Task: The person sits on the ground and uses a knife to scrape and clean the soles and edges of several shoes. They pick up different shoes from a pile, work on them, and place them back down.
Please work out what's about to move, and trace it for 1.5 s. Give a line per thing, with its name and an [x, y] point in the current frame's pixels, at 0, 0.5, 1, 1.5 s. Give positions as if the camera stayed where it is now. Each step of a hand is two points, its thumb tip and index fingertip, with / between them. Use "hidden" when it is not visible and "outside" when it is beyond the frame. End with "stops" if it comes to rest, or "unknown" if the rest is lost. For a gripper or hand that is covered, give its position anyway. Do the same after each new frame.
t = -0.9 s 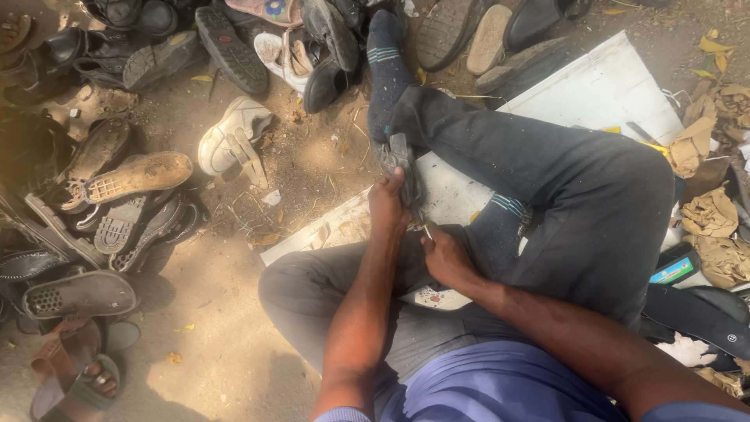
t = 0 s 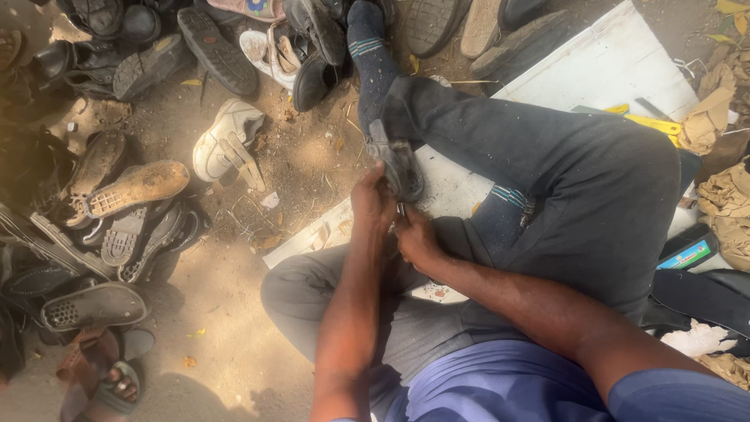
small worn grey shoe: [396, 163] [402, 155] [385, 204] [350, 182]
metal knife: [401, 211] [424, 218] [461, 229] [428, 195]
left hand: [383, 171]/[390, 164] [408, 190]/[411, 185] [429, 219]/[432, 209] [393, 172]/[388, 170]
right hand: [396, 218]/[391, 222] [431, 233]/[435, 237] [468, 236]/[472, 236] [444, 200]/[445, 200]

